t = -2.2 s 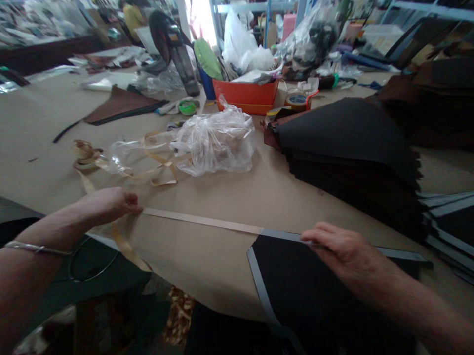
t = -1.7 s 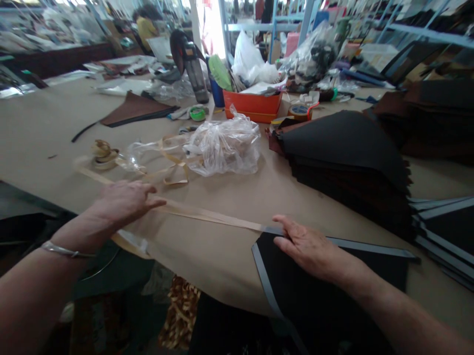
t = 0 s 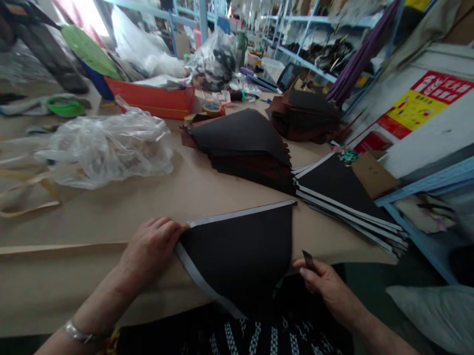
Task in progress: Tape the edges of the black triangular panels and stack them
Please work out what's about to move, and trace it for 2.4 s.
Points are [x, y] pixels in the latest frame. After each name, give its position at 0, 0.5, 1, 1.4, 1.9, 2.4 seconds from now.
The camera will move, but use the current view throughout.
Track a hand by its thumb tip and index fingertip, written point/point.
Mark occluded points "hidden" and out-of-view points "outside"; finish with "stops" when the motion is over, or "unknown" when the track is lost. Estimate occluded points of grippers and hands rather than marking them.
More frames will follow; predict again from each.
black triangular panel: [248, 254] [266, 232] [332, 180] [330, 173] stops
black triangular panel: [238, 133] [238, 133] [238, 133] [238, 133] [238, 131] [240, 150]
long strip of tape with tan backing: [81, 247] [92, 248] [87, 243] [66, 241] [17, 246] outside
cutter blade with yellow handle: [310, 263] [347, 210] [377, 167] [265, 145] [257, 149] [264, 179]
right hand: [302, 267]/[296, 266] [329, 216]/[325, 219] [370, 153]/[367, 152] [261, 154]/[260, 136] [256, 153]/[254, 138] [269, 172]/[263, 174]

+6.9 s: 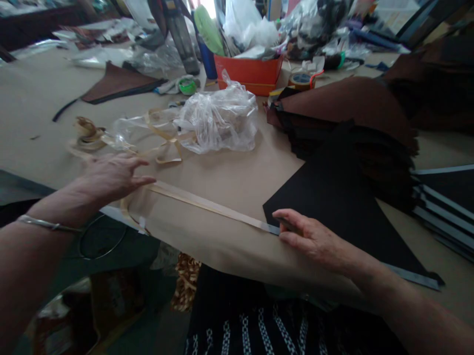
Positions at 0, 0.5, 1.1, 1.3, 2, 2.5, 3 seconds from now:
black triangular panel: [341, 202] [341, 202] [341, 202] [341, 202] [325, 198] [323, 219] [315, 260]
long strip of tape with tan backing: [181, 195] [165, 190] [163, 190] [161, 190] [167, 217] [168, 211] [187, 217]
cutter blade with yellow handle: [289, 225] [281, 223] [280, 254] [279, 252] [389, 244] [417, 274] hidden
left hand: [161, 179]/[150, 169] [255, 221]/[254, 219] [255, 219]/[251, 222] [255, 220]/[251, 223] [274, 236]/[268, 243] [273, 251]/[268, 257] [270, 230]/[267, 234]
right hand: [283, 234]/[274, 225] [281, 230]/[277, 235] [273, 238]/[268, 219] [273, 238]/[267, 220] [391, 257]/[377, 251] [404, 277]/[412, 281] [342, 348]/[338, 349]

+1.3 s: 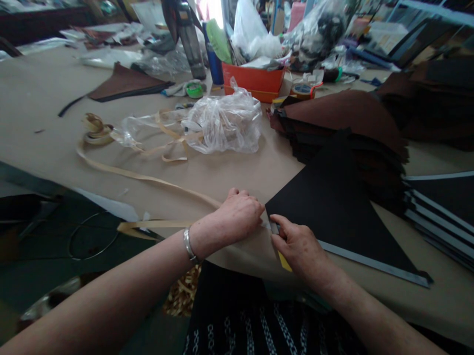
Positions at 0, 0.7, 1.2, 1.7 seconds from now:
black triangular panel: [337, 205] [325, 200] [322, 220] [314, 259]
long strip of tape with tan backing: [170, 185] [179, 209] [180, 205] [196, 211]
cutter blade with yellow handle: [281, 249] [384, 242] [410, 272] hidden
left hand: [258, 218]/[255, 221] [277, 233]/[271, 240] [275, 247]/[271, 253] [273, 227]/[270, 232]
right hand: [275, 235]/[269, 219] [386, 253]/[373, 248] [398, 274]/[406, 279] [341, 345]/[336, 347]

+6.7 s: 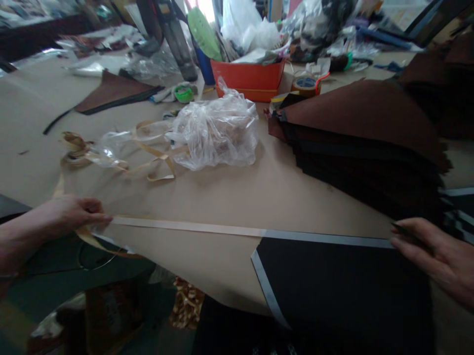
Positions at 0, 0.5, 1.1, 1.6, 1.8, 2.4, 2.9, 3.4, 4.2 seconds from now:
black triangular panel: [344, 294] [344, 294] [344, 294] [344, 294] [344, 294] [326, 281] [398, 312] outside outside
black triangular panel with brown back: [363, 116] [363, 116] [363, 116] [363, 116] [363, 116] [363, 116] [363, 116] [363, 116] [355, 103]
long strip of tape with tan backing: hidden [161, 229] [145, 241] [136, 229] [131, 230] [180, 242] [201, 236] [201, 232] [182, 234]
cutter blade with yellow handle: hidden [282, 234] [276, 258] [269, 261] [267, 263] outside outside outside [399, 130]

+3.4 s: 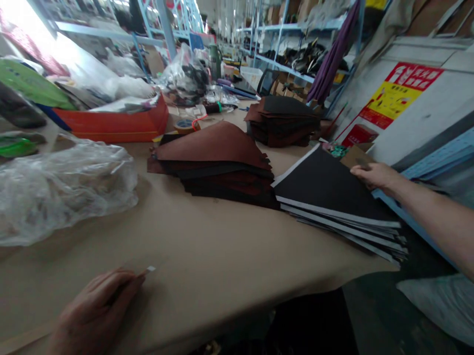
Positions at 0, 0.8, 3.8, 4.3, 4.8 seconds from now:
black triangular panel: [280, 242] [333, 187] stops
black triangular panel with brown back: [215, 146] [204, 143] [220, 240] [217, 248] [213, 259]
long strip of tape with tan backing: [26, 335] outside outside [144, 322] [261, 281]
cutter blade with yellow handle: [271, 193] [234, 155] [279, 225] [283, 239] [288, 260]
left hand: [143, 286]/[139, 282] [139, 282]/[138, 288] [123, 306]/[121, 309] unknown

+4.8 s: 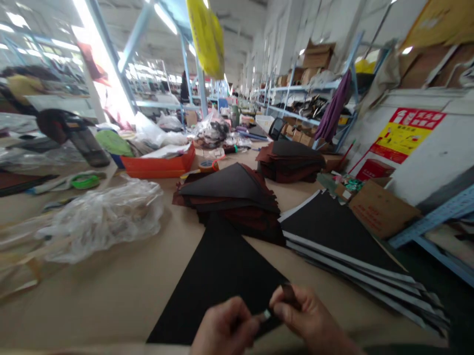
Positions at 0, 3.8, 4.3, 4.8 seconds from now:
long strip of tape with tan backing: [262, 317] outside outside outside
cutter blade with yellow handle: [290, 297] [310, 292] [310, 291] outside
right hand: [275, 304]/[274, 309] [300, 306]/[305, 304] [302, 306]/[305, 303] outside

